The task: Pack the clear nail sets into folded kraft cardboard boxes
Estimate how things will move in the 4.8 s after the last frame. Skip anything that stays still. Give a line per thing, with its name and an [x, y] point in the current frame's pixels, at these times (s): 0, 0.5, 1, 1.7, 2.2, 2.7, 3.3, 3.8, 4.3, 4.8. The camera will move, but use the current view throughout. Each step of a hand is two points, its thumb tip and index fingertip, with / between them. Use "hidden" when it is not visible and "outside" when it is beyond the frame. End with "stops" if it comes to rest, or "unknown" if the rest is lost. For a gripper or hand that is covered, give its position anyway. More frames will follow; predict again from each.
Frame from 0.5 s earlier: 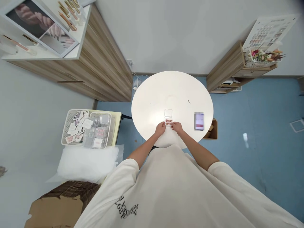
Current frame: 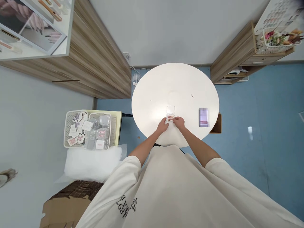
left hand: [168, 124]/[167, 118] [167, 122]/[166, 116] [167, 113]/[167, 108] [166, 113]/[167, 108] [165, 123]/[167, 116] [164, 129]/[169, 123] [164, 131]/[169, 125] [160, 130]/[164, 125] [147, 129]/[151, 123] [147, 133]/[149, 126]
right hand: [173, 120]/[173, 120] [176, 119]/[175, 117] [175, 113]/[175, 109] [176, 108]/[174, 108] [177, 115]/[175, 115] [175, 127]/[173, 121] [176, 129]/[173, 121] [170, 129]/[168, 121] [156, 127]/[155, 119] [159, 135]/[158, 124]

